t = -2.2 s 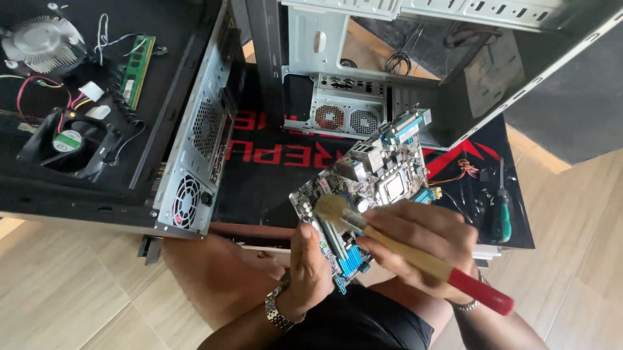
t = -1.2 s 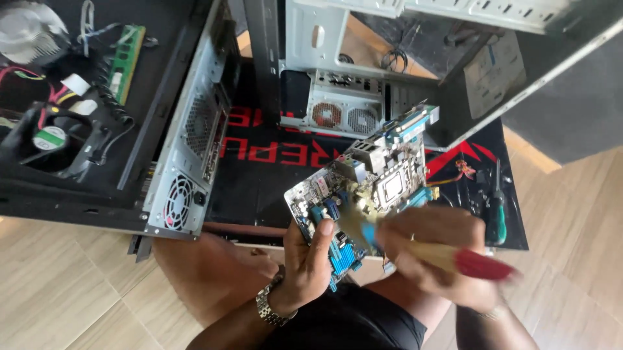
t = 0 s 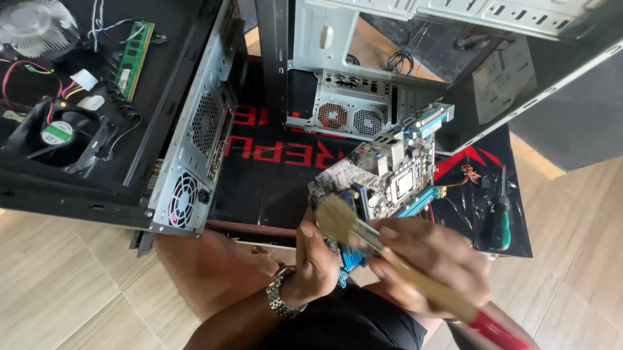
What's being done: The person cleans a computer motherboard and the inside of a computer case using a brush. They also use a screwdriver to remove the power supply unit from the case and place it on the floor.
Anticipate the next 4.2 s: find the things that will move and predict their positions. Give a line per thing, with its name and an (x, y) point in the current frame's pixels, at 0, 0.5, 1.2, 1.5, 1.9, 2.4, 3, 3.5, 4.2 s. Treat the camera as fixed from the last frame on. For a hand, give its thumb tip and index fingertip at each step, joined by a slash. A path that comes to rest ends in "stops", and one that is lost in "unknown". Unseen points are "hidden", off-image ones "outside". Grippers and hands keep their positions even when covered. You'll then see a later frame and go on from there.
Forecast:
motherboard with blue slots: (380, 185) (373, 186) (370, 184) (364, 178) (355, 172) (380, 185) (391, 184) (380, 185) (371, 192)
wooden paintbrush with red tip: (421, 277) (416, 295) (441, 287) (431, 279) (411, 275) (430, 271) (426, 293) (474, 237) (480, 222)
left hand: (305, 228)/(342, 208) (288, 231)/(321, 188) (329, 219)/(321, 207) (322, 202)/(319, 221) (316, 205)/(318, 197) (338, 240)/(332, 233) (343, 245)/(334, 223) (329, 231)/(339, 239) (340, 253)/(306, 235)
right hand: (374, 262)/(382, 246) (362, 280)/(360, 266) (388, 283)/(385, 268) (388, 280)/(378, 264) (378, 268)/(379, 258) (397, 261)/(395, 242) (380, 268)/(387, 248) (437, 212)/(443, 213) (437, 192)/(458, 182)

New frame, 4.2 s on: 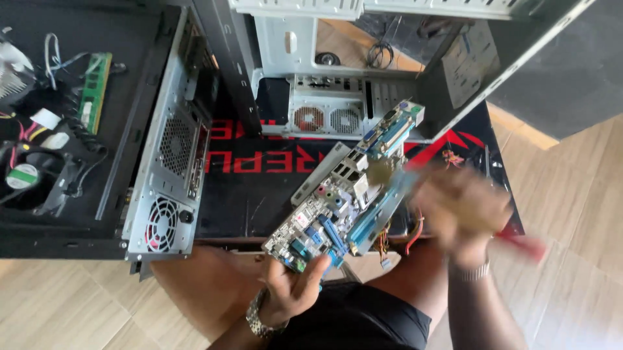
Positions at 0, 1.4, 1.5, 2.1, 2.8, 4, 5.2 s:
motherboard with blue slots: (346, 194) (330, 191) (330, 193) (353, 193) (352, 192) (356, 193) (342, 192)
wooden paintbrush with red tip: (455, 212) (420, 259) (451, 205) (406, 290) (416, 287) (430, 290) (448, 250)
left hand: (322, 259)/(284, 245) (301, 238)/(298, 243) (309, 243)/(297, 241) (315, 247)/(311, 243) (310, 239)/(311, 243) (315, 235)/(309, 242) (325, 231)/(302, 209)
right hand: (409, 186)/(429, 174) (402, 226)/(403, 252) (420, 188)/(423, 183) (356, 271)/(357, 256) (367, 275)/(365, 259) (369, 274)/(373, 262) (424, 236)/(430, 221)

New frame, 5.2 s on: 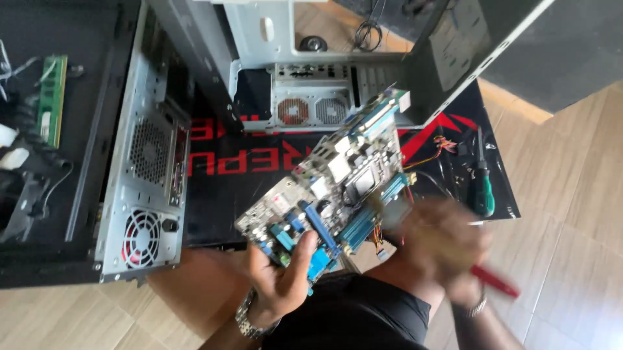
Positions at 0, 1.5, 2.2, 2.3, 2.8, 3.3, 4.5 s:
motherboard with blue slots: (326, 192) (327, 201) (327, 205) (328, 199) (321, 204) (332, 209) (391, 227)
wooden paintbrush with red tip: (440, 246) (398, 261) (486, 185) (476, 180) (461, 190) (455, 196) (472, 210)
left hand: (311, 236)/(285, 214) (314, 248)/(299, 234) (307, 248)/(289, 234) (307, 248)/(291, 238) (304, 244)/(281, 261) (311, 243)/(294, 240) (254, 205)/(324, 195)
right hand: (415, 232)/(420, 216) (380, 212)/(393, 207) (436, 166)/(441, 146) (432, 165)/(436, 148) (425, 181)/(423, 170) (421, 191)/(420, 193) (438, 226)/(438, 224)

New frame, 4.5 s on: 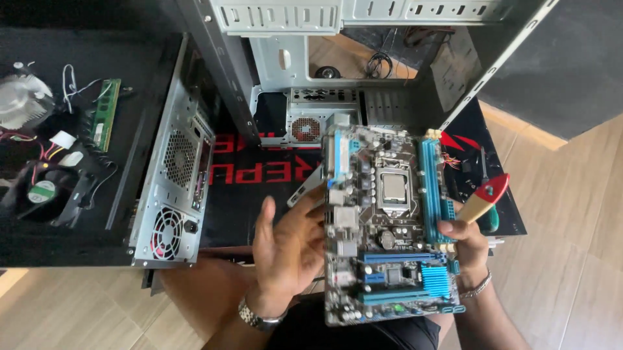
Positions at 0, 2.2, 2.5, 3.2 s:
motherboard with blue slots: (391, 226) (330, 175) (325, 183) (301, 178)
wooden paintbrush with red tip: (469, 214) (384, 314) (389, 308) (426, 287)
left hand: (268, 199)/(330, 192) (326, 247)/(316, 221) (310, 234)/(309, 233) (320, 260)/(322, 245)
right hand: (438, 230)/(438, 228) (387, 278)/(425, 272) (404, 256)/(440, 259) (391, 280)/(386, 268)

